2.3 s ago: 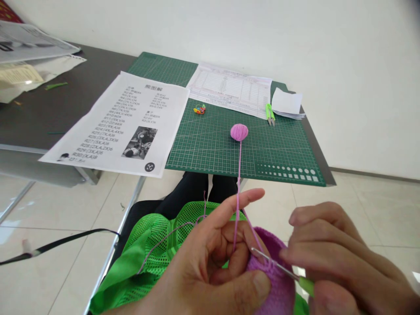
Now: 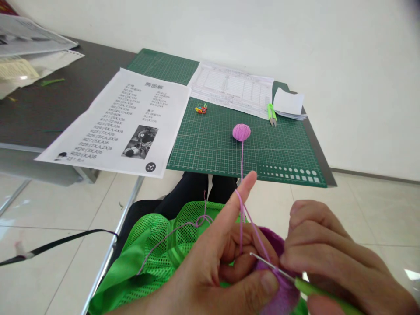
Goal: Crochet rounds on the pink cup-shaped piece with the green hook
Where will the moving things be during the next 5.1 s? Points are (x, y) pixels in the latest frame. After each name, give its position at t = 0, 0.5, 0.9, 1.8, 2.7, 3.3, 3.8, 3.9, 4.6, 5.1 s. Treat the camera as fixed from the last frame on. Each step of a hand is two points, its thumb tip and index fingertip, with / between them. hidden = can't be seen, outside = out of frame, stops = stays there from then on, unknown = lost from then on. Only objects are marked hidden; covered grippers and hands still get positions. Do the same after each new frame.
pink cup-shaped crochet piece: (277, 273) (278, 272) (273, 270) (279, 284) (259, 241) (269, 264) (276, 266) (272, 271) (259, 236) (264, 259)
green-handled crochet hook: (308, 289) (308, 289) (320, 286) (301, 306) (310, 295) (315, 288) (316, 279) (320, 282) (298, 274) (310, 277)
left hand: (287, 283)/(256, 174) (286, 294)/(262, 183) (279, 275)/(262, 183) (289, 294)/(273, 198) (269, 239)/(238, 178) (273, 250)/(252, 184) (285, 259)/(269, 194) (278, 256)/(264, 194) (261, 228)/(235, 179) (267, 244)/(248, 186)
right hand: (310, 313)/(289, 280) (304, 297)/(289, 274) (281, 259)/(278, 270) outside/(293, 309) unknown

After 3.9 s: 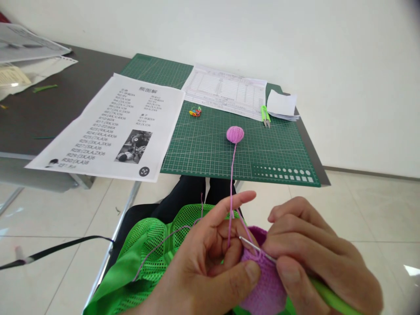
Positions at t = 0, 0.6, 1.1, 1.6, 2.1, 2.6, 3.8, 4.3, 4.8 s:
pink cup-shaped crochet piece: (262, 273) (252, 238) (255, 261) (267, 276) (268, 267) (271, 269) (268, 270) (246, 236) (261, 268)
green-handled crochet hook: (308, 282) (289, 275) (299, 277) (333, 304) (308, 284) (297, 295) hidden (281, 280) (290, 286)
left hand: (268, 258)/(256, 196) (253, 230)/(228, 182) (258, 246)/(241, 188) (274, 268)/(256, 201) (275, 278)/(256, 190) (278, 288)/(240, 181) (269, 287)/(263, 196) (247, 242)/(222, 181) (264, 254)/(237, 182)
right hand: (273, 244)/(266, 261) (258, 227)/(267, 265) (269, 253)/(265, 260) (307, 283)/(306, 294) (310, 273)/(290, 279) outside/(281, 282) unknown

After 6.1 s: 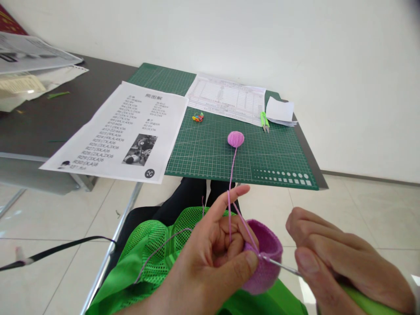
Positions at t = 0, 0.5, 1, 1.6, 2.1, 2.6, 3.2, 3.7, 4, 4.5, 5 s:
pink cup-shaped crochet piece: (262, 257) (238, 183) (220, 139) (222, 132) (222, 135) (225, 133) (226, 133) (229, 113) (229, 109) (228, 110) (233, 113)
green-handled crochet hook: (338, 287) (309, 181) (264, 125) (266, 122) (270, 124) (269, 119) (258, 131) (278, 96) (271, 95) (266, 106) (282, 97)
left hand: (269, 247)/(248, 187) (247, 169)/(239, 133) (219, 115)/(225, 109) (227, 118)/(226, 99) (225, 124)/(227, 101) (227, 126)/(232, 100) (230, 126)/(227, 83) (232, 91)/(229, 58) (232, 89)/(232, 57) (231, 98)/(232, 63) (234, 102)/(234, 70)
right hand: (285, 247)/(304, 284) (261, 153)/(276, 181) (228, 111)/(224, 108) (238, 106)/(234, 123) (238, 113)/(241, 136) (245, 109)/(245, 137) (235, 117)/(232, 129) (234, 70)/(234, 90) (235, 71)/(233, 92) (236, 91)/(233, 100) (246, 95)/(241, 109)

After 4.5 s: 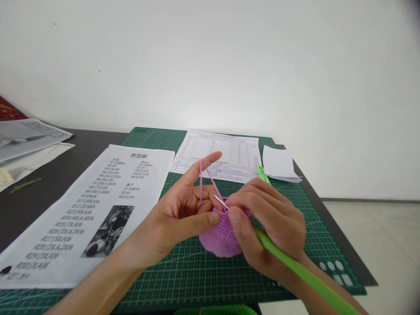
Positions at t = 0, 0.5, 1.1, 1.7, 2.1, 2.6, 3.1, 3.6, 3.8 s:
pink cup-shaped crochet piece: (222, 233) (229, 246) (229, 234) (222, 218) (222, 228) (227, 234) (232, 235) (224, 221) (222, 211)
green-handled crochet hook: (279, 254) (305, 256) (273, 257) (257, 255) (258, 245) (282, 245) (267, 233) (257, 252) (249, 250)
left hand: (224, 214)/(221, 154) (228, 224)/(224, 161) (233, 228)/(223, 167) (230, 213)/(205, 158) (224, 213)/(210, 160) (226, 212)/(219, 162) (227, 222)/(229, 167) (235, 210)/(220, 165) (231, 210)/(213, 163)
right hand: (229, 210)/(227, 224) (245, 232)/(239, 252) (237, 238)/(234, 257) (232, 216)/(229, 232) (257, 220)/(242, 242) (229, 223)/(249, 256) (239, 189)/(242, 228) (226, 199)/(243, 236) (219, 198)/(229, 222)

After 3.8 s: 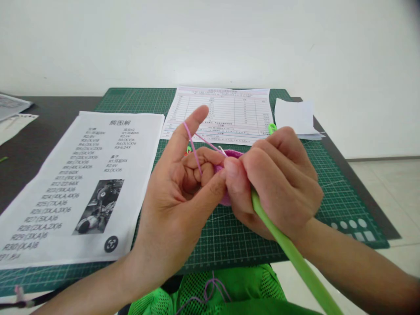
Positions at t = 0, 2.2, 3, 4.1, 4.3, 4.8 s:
pink cup-shaped crochet piece: (226, 177) (250, 203) (248, 206) (246, 205) (244, 198) (246, 201)
left hand: (240, 175)/(207, 110) (247, 189)/(218, 91) (242, 195)/(226, 97) (245, 188)/(236, 96) (247, 191)/(231, 95) (250, 195)/(233, 91)

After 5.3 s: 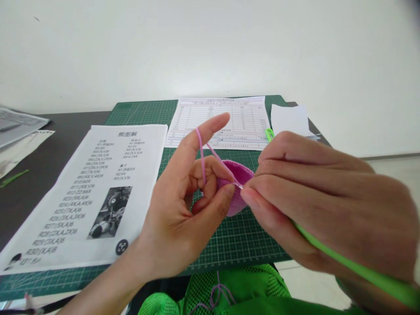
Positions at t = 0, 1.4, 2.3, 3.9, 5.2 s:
pink cup-shaped crochet piece: (235, 187) (233, 196) (239, 193) (243, 201) (239, 204)
green-handled crochet hook: (318, 245) hidden (313, 218) hidden (305, 219)
left hand: (244, 192)/(227, 115) (237, 187)/(216, 118) (245, 182)/(219, 114) (242, 194)/(227, 119) (237, 188)/(211, 110)
right hand: (243, 187)/(257, 209) (263, 169)/(342, 221) (248, 151)/(290, 211) (279, 153)/(275, 209) (259, 151)/(264, 204)

